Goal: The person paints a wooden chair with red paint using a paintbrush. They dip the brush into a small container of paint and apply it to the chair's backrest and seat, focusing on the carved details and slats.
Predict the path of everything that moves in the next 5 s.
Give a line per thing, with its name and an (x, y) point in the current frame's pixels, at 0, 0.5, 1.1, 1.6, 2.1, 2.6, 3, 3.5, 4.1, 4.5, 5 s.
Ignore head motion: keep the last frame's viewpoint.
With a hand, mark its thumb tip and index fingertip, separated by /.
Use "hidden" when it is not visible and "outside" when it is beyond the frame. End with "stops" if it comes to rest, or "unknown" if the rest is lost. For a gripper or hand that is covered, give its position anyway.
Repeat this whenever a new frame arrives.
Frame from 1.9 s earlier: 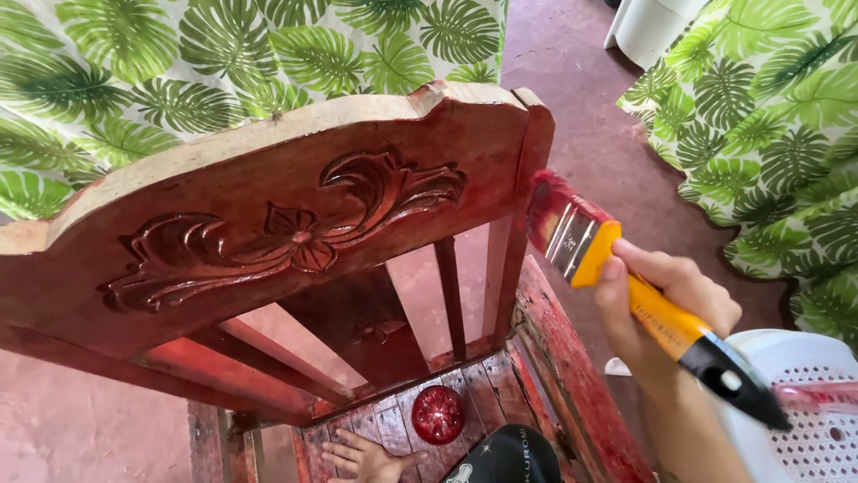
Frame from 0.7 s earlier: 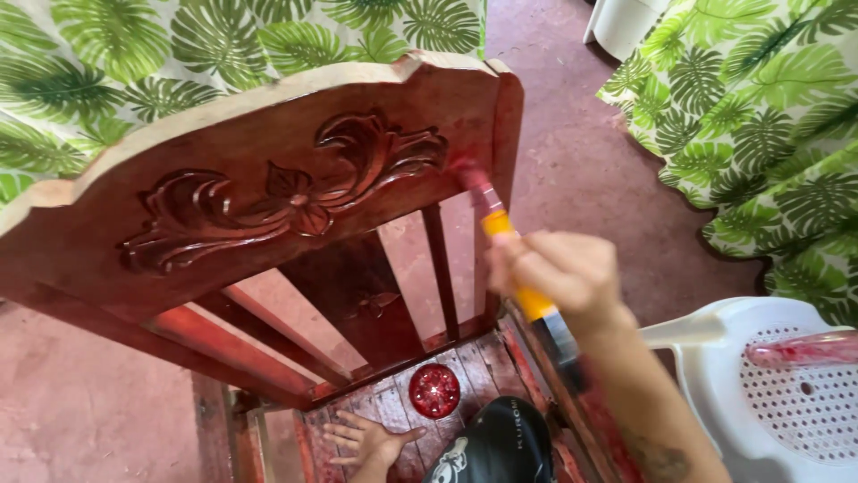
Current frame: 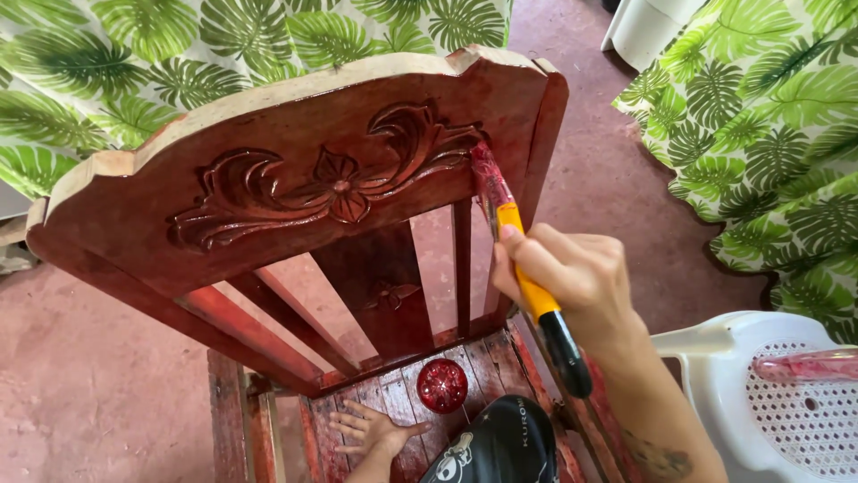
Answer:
yellow and black paintbrush: (524, 263) (560, 243) (606, 198) (554, 214) (556, 208) (537, 215) (528, 206) (606, 215) (577, 250) (565, 282) (553, 301)
left hand: (429, 424)/(342, 402) (430, 420)/(343, 405) (425, 423)/(340, 401) (421, 418)/(339, 397) (422, 422)/(338, 402) (421, 421)/(339, 403) (424, 419)/(343, 399) (418, 409)/(339, 391) stops
right hand: (503, 242)/(511, 243) (526, 217)/(544, 230) (602, 147)/(610, 161) (535, 198)/(539, 188) (529, 185)/(564, 218) (504, 205)/(525, 209) (504, 186)/(521, 195) (587, 201)/(607, 214) (558, 236)/(573, 236) (558, 297)/(560, 295) (546, 284)/(546, 282)

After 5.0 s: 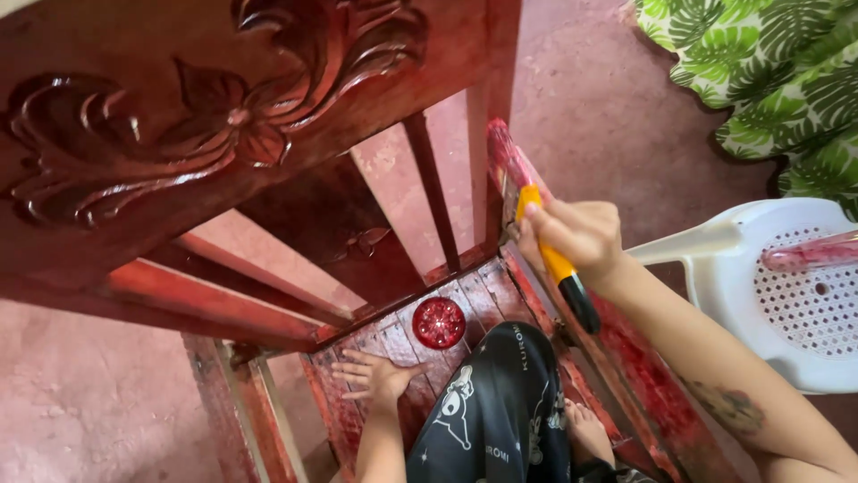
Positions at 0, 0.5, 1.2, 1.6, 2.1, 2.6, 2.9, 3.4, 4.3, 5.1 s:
yellow and black paintbrush: (543, 228) (489, 228) (514, 228) (537, 222) (570, 206) (608, 149) (572, 211) (530, 264) (563, 218) (476, 226)
right hand: (533, 211)/(533, 208) (463, 210)/(463, 206) (489, 216)/(494, 218) (519, 215)/(518, 207) (562, 205)/(542, 199) (584, 144)/(569, 143) (560, 209)/(549, 208) (516, 269)/(512, 258) (546, 208)/(538, 202) (460, 226)/(464, 215)

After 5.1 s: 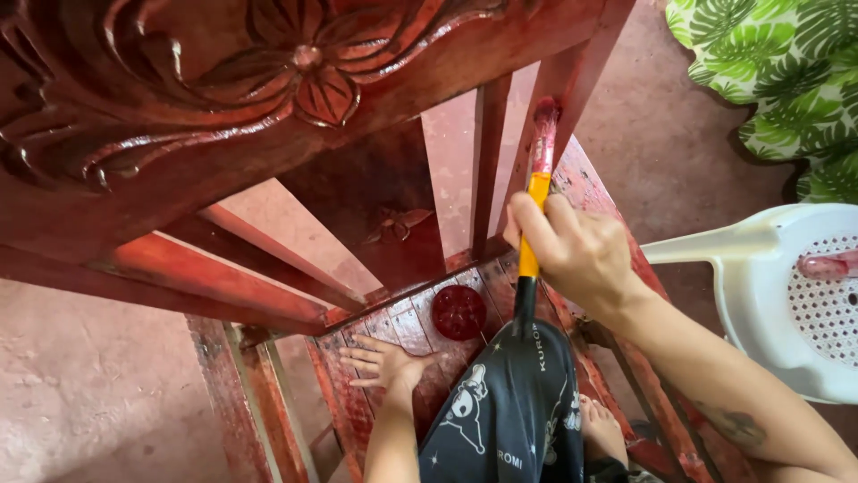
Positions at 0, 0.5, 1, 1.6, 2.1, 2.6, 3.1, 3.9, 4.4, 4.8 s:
yellow and black paintbrush: (535, 215) (565, 211) (559, 226) (656, 166) (754, 147) (573, 247) (571, 224) (526, 354) (576, 399) (408, 473)
small red paint cup: (459, 313) (459, 313) (459, 313) (459, 313) (459, 313) (459, 313) (459, 313) (459, 313) (408, 325) (321, 346)
left hand: (442, 351)/(347, 338) (445, 350)/(350, 337) (442, 350)/(350, 334) (438, 347)/(347, 328) (436, 345)/(346, 328) (434, 348)/(344, 329) (433, 343)/(343, 330) (453, 337)/(388, 305) (435, 364)/(371, 306) (369, 364)/(264, 342)
right hand: (516, 214)/(523, 202) (553, 195)/(546, 185) (542, 211)/(555, 212) (635, 146)/(629, 151) (697, 122)/(678, 137) (569, 239)/(573, 243) (541, 210)/(533, 220) (508, 335)/(490, 341) (559, 377)/(548, 342) (335, 458)/(360, 450)

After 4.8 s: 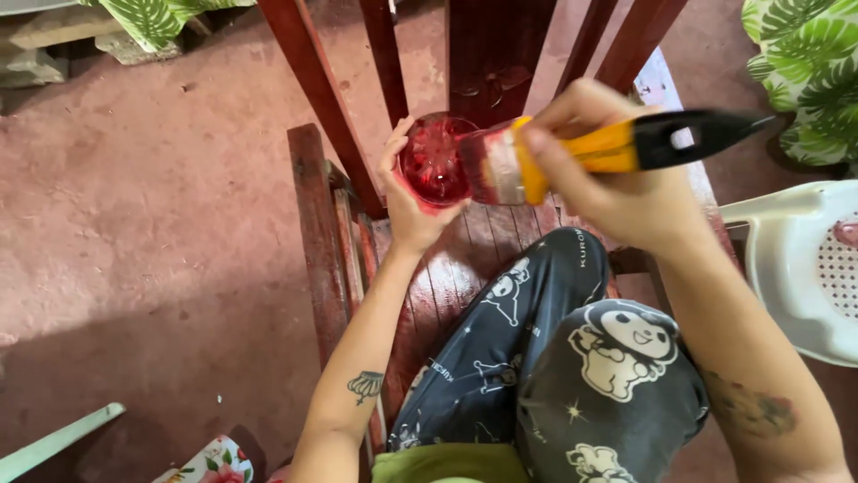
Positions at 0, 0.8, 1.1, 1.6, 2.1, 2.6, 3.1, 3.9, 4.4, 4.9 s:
yellow and black paintbrush: (590, 152) (501, 149) (483, 167) (463, 153) (465, 148) (464, 142) (537, 125) (719, 193) (721, 200) (665, 206)
small red paint cup: (440, 161) (440, 138) (428, 142) (428, 161) (437, 170) (432, 161) (437, 141) (500, 209) (484, 200) (499, 192)
left hand: (475, 189)/(402, 135) (444, 180)/(402, 84) (386, 155)/(412, 107) (370, 127)/(442, 110) (395, 130)/(436, 132) (389, 123)/(435, 120) (384, 121)/(431, 118) (452, 205)/(484, 205) (484, 227)/(454, 194) (485, 238)/(434, 200)
right hand: (534, 130)/(543, 142) (482, 161)/(485, 133) (456, 179)/(473, 163) (440, 165)/(451, 136) (440, 161)/(450, 137) (440, 150)/(452, 127) (503, 127)/(515, 135) (741, 183)/(730, 184) (741, 188)/(725, 178) (652, 199)/(661, 185)

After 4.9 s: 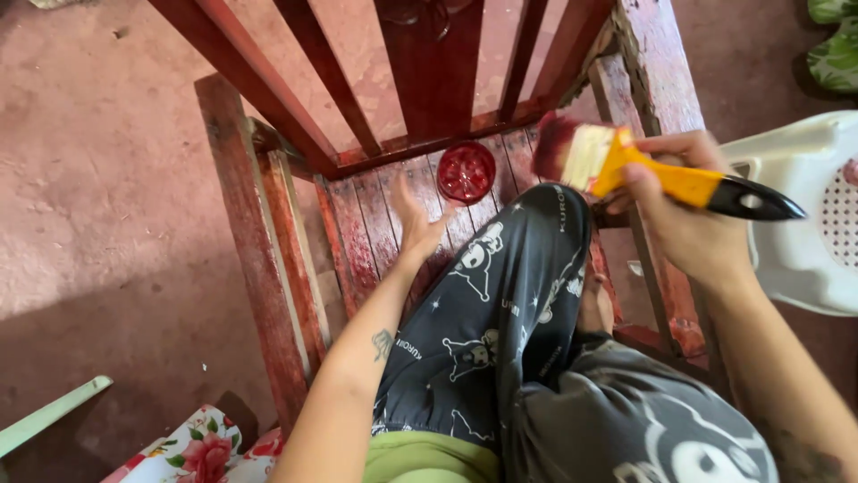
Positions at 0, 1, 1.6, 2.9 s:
yellow and black paintbrush: (650, 172) (443, 172) (432, 155) (443, 157)
left hand: (460, 209)/(401, 171) (439, 232)/(348, 216) stops
right hand: (634, 166)/(645, 145) (436, 173)/(435, 158) (424, 158)/(422, 141) (435, 164)/(432, 146)

